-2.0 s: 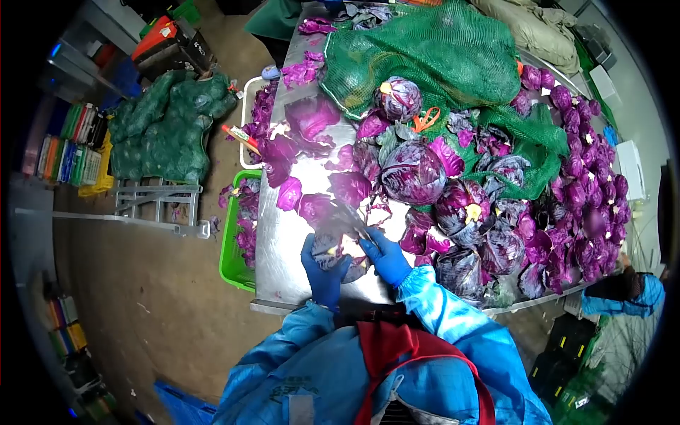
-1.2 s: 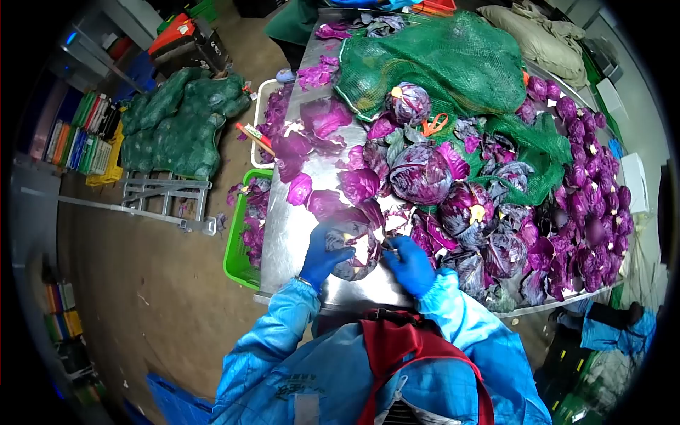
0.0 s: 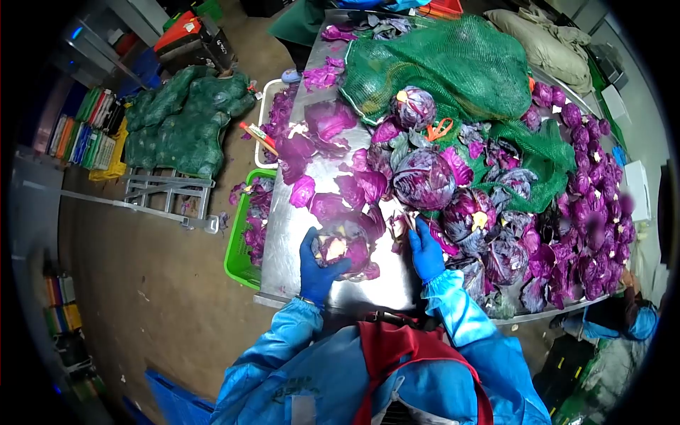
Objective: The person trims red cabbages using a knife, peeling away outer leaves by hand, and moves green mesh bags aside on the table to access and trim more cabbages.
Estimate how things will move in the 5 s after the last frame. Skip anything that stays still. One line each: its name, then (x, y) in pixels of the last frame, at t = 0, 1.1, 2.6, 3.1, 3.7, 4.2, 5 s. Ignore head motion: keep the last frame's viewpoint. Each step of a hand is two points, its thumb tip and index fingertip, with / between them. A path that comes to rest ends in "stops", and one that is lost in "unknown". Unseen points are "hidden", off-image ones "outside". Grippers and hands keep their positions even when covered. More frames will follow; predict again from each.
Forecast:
red cabbage: (342, 248) (359, 251) (359, 240) (364, 240) (366, 235) (368, 241) (369, 241)
knife with wooden handle: (409, 222) (398, 215) (413, 224) (388, 222) (369, 227) (395, 198) (384, 226)
left hand: (350, 261)/(315, 230) (362, 278)/(359, 230) (374, 264)/(332, 221) (380, 258)/(346, 219) (383, 251)/(348, 210) (377, 263)/(341, 219) (388, 260)/(360, 216)
right hand: (410, 232)/(419, 219) (392, 231)/(392, 234) (412, 237)/(422, 218) (394, 234)/(394, 223) (383, 245)/(392, 218) (400, 210)/(402, 204) (384, 247)/(392, 220)

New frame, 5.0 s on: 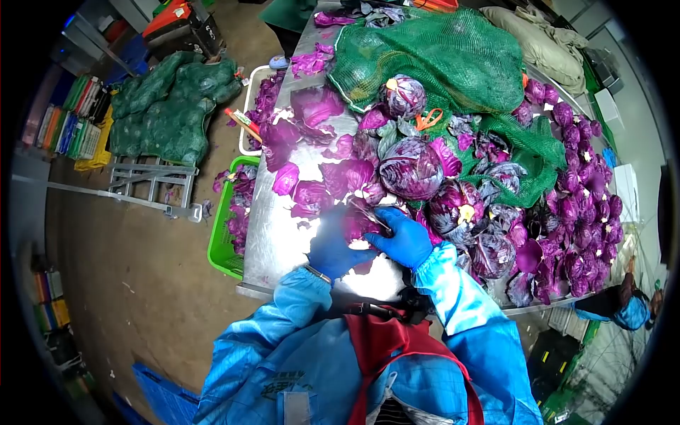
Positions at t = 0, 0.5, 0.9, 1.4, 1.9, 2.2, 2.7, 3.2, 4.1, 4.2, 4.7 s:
red cabbage: (354, 231) (364, 229) (351, 238) (357, 240) (353, 243) (336, 245) (343, 247) (349, 246) (335, 251) (334, 254) (342, 249)
knife with wooden handle: (370, 216) (374, 201) (382, 191) (380, 207) (379, 222) (386, 236) (393, 219) (363, 212) (347, 223) (345, 225) (350, 221)
left hand: (373, 251)/(345, 205) (381, 255)/(360, 201) (360, 266)/(339, 217) (368, 248)/(348, 208) (359, 257)/(351, 221) (338, 259)/(318, 225) (347, 261)/(330, 227) (356, 266)/(348, 225) (350, 267)/(304, 228) (345, 263)/(304, 231) (359, 267)/(314, 220)
right hand: (369, 237)/(378, 210) (384, 217)/(384, 204) (381, 211)/(387, 192) (377, 254)/(397, 210) (380, 233)/(396, 203) (392, 248)/(411, 217) (379, 245)/(377, 234) (362, 219)/(367, 209) (343, 236)/(345, 218) (341, 234)/(340, 220) (340, 232)/(351, 218)

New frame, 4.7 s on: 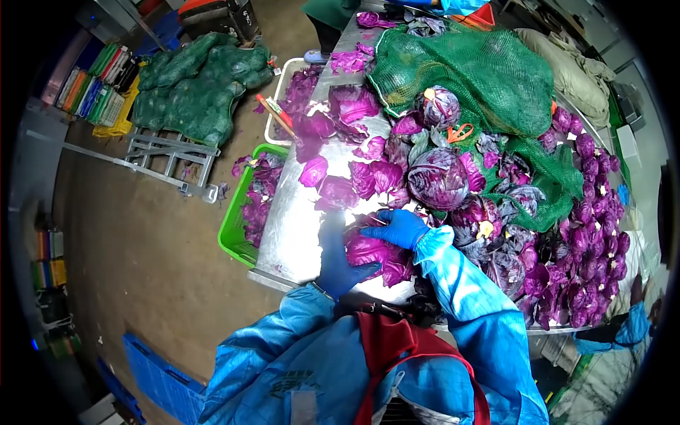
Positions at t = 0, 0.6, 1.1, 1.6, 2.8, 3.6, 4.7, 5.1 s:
red cabbage: (364, 248) (367, 251) (332, 248) (314, 245) (334, 237) (339, 251) (340, 262) (339, 247)
knife with wooden handle: (375, 221) (389, 214) (378, 201) (399, 201) (395, 196) (407, 202) (402, 231) (400, 235)
left hand: (378, 267)/(341, 215) (372, 271)/(347, 223) (344, 270)/(319, 225) (322, 258)/(299, 223) (333, 240)/(315, 221) (329, 261)/(323, 222) (326, 246)/(340, 226) (293, 221)/(319, 206)
right hand: (365, 231)/(375, 218) (386, 223)/(386, 216) (383, 216)/(385, 215) (393, 209)/(396, 208) (388, 199)/(393, 194) (399, 210)/(406, 202) (396, 243)/(377, 228) (387, 251)/(383, 231)

